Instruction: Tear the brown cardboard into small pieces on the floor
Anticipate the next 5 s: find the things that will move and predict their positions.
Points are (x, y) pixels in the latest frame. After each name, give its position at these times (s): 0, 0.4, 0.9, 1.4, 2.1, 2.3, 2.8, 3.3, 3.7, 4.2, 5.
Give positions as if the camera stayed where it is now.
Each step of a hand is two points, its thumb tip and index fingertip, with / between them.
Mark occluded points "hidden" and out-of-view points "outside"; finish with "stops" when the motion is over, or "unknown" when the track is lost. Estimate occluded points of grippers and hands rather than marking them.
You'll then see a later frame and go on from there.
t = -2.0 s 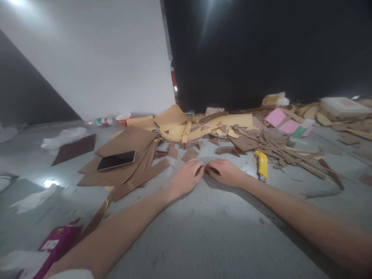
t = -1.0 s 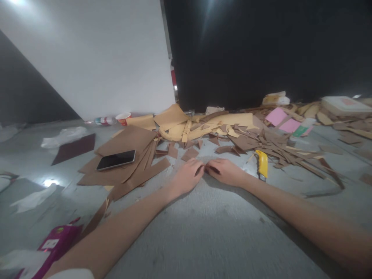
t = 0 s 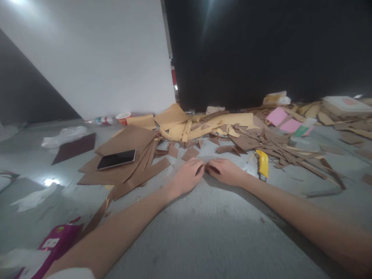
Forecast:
right hand: (208, 169)/(210, 172) (208, 169)/(209, 172) (207, 169)/(208, 169) (210, 166)/(206, 166) (211, 168)/(205, 168) (210, 168)/(205, 168) (211, 167)/(205, 169) (210, 167)/(206, 168) (210, 166)/(207, 167) (209, 167)/(205, 164) (208, 167)/(206, 167)

